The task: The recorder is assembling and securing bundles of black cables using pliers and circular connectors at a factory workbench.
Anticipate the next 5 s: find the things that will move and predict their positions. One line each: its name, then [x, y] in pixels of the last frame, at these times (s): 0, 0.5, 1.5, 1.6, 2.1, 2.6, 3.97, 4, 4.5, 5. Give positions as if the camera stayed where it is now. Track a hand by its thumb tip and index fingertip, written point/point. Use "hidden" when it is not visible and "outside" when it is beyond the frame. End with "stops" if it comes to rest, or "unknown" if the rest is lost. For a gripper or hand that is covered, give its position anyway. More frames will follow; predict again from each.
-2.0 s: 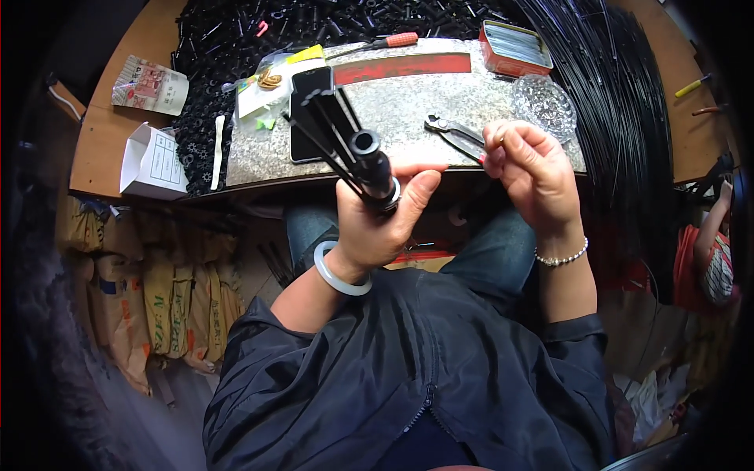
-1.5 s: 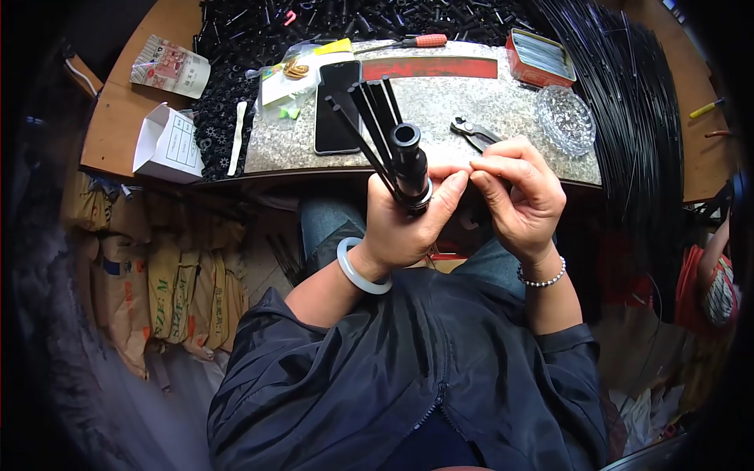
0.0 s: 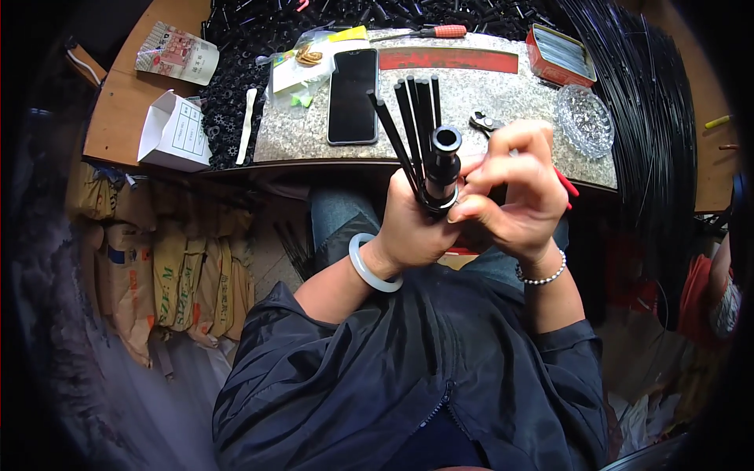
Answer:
bundle of black umbrella ribs with runner: [434, 188] [402, 168] [372, 150] [376, 149] [379, 150] [380, 152] [391, 161] [391, 162] [388, 164] [375, 155]
red-handled pliers: [495, 132] [495, 132] [485, 207] [478, 207] [473, 199] [473, 199] [484, 200] [483, 200] [479, 201] [465, 201]
left hand: [479, 202]/[480, 168] [454, 170]/[463, 150] [414, 130]/[428, 120] [417, 128]/[431, 119] [423, 134]/[438, 125] [426, 136]/[435, 125] [430, 145]/[438, 134] [431, 147]/[438, 134] [428, 147]/[436, 140] [423, 136]/[433, 124]
right hand: [446, 214]/[476, 174] [422, 177]/[438, 133] [512, 238]/[515, 244] [504, 243]/[510, 247] [504, 246]/[514, 237] [501, 242]/[515, 242] [518, 245]/[537, 232] [518, 245]/[538, 233] [505, 246]/[527, 232] [494, 242]/[514, 241]

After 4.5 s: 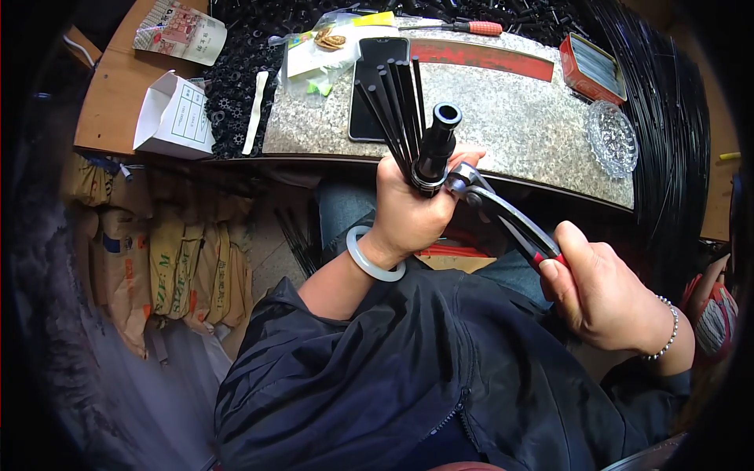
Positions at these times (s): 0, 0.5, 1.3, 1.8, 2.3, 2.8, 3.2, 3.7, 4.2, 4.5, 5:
bundle of black umbrella ribs with runner: [425, 174] [413, 164] [318, 137] [370, 226] [574, 261] [598, 226] [606, 236] [582, 289] [596, 289] [598, 276] [590, 289]
red-handled pliers: [521, 226] [507, 225] [527, 153] [542, 141] stops
left hand: [471, 161]/[479, 153] [470, 150]/[479, 136] [357, 103]/[388, 77] [215, 165]/[247, 138] [548, 271]/[568, 236] [600, 239]/[614, 223] [581, 250]/[597, 235] [556, 266]/[551, 247] [584, 278]/[588, 270] [604, 267]/[601, 227] [609, 261]/[594, 251]
right hand: [541, 274]/[562, 261] [533, 272]/[547, 268] [549, 192]/[557, 178] [464, 368]/[459, 298] [529, 237]/[524, 249] [622, 267]/[593, 178] [656, 234]/[626, 188] [669, 285]/[621, 266] [647, 278]/[613, 230] [637, 273]/[605, 245] [620, 281]/[599, 266]

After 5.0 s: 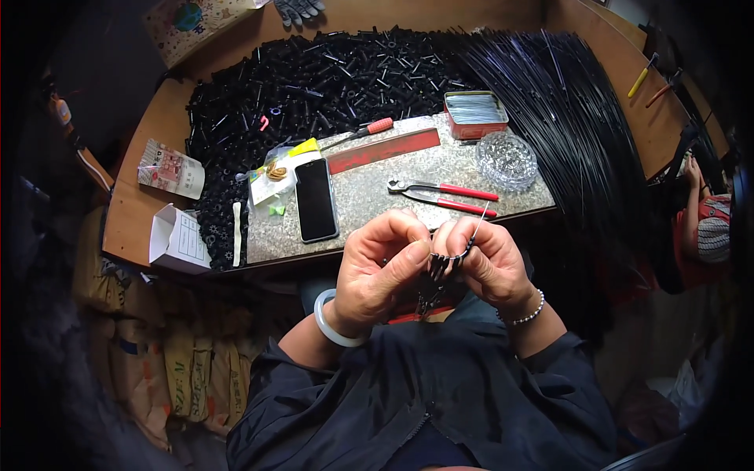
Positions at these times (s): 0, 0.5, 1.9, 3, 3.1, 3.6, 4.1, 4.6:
bundle of black umbrella ribs with runner: [438, 273] [452, 267] [408, 256] [444, 271] [445, 271] [453, 278] stops
left hand: [424, 248]/[424, 248] [413, 243]/[414, 245] [378, 247]/[373, 253] [408, 260]/[399, 261] [413, 258]/[403, 259] [406, 266]/[404, 262] [381, 265]/[392, 240] [395, 267]/[397, 262]
right hand: [466, 258]/[455, 258] [428, 284]/[437, 258] [528, 373]/[507, 343] [430, 291]/[428, 271] [431, 290]/[428, 271] [464, 300]/[422, 268] [490, 271]/[449, 281] [491, 274]/[448, 279]

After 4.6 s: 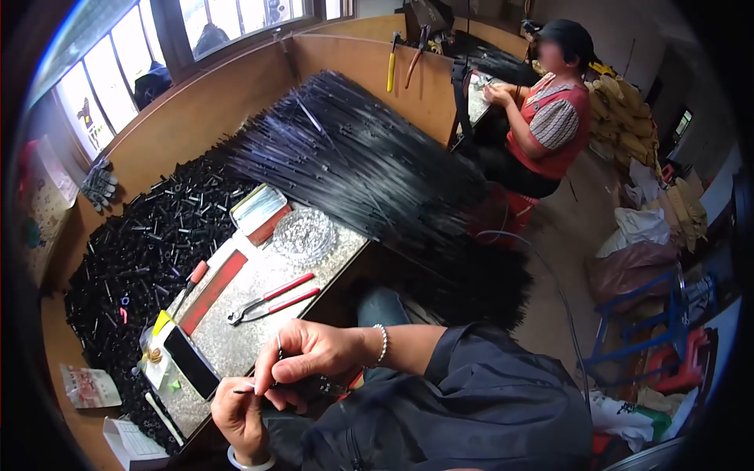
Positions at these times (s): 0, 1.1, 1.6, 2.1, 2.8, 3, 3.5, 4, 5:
bundle of black umbrella ribs with runner: [289, 379] [272, 380] [260, 383] [251, 377] [276, 353] [266, 351] [262, 354] [255, 347] [252, 359]
round black notched cap: hidden hidden hidden hidden hidden hidden [133, 387] [187, 319] [212, 333]
left hand: [256, 391]/[254, 387] [261, 376]/[253, 365] [257, 375]/[247, 364] [187, 408]/[175, 403] [144, 401]/[133, 398] [140, 406]/[129, 402] [133, 389]/[125, 381] [190, 331]/[182, 305] [200, 343]/[203, 316]
right hand: [279, 378]/[260, 395] [271, 368]/[258, 374] [256, 366]/[246, 363] [252, 364]/[236, 359] [269, 358]/[269, 339] [253, 371]/[250, 351] [247, 370]/[253, 355] [251, 358]/[259, 351] [248, 365]/[234, 347]

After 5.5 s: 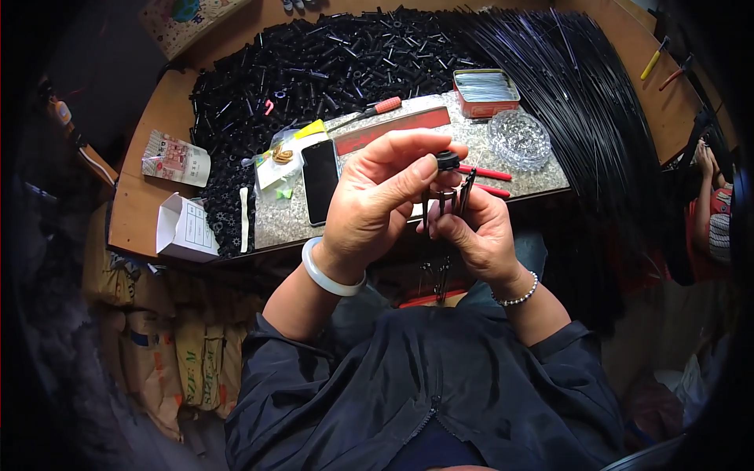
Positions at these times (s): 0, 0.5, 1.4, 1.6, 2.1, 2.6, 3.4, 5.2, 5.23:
bundle of black umbrella ribs with runner: [444, 221] [441, 227] [443, 221] [451, 221] [447, 207] [436, 225] [422, 225] [371, 242] [378, 240]
round black notched cap: [447, 160] [441, 183] [431, 197] [447, 190] [437, 168] [423, 187] [401, 194] [335, 230] [343, 227]
left hand: [422, 164]/[441, 137] [436, 211]/[439, 171] [425, 217]/[430, 192] [434, 207]/[441, 181] [438, 202]/[428, 124] [431, 200]/[433, 170] [425, 204]/[425, 147] [374, 201]/[394, 194] [378, 205]/[398, 197]
right hand: [441, 222]/[431, 209] [442, 221]/[429, 206] [447, 226]/[443, 219] [446, 224]/[452, 220] [436, 209]/[446, 209] [441, 213]/[438, 206] [420, 223]/[399, 241] [562, 319]/[612, 320] [541, 302]/[575, 302]

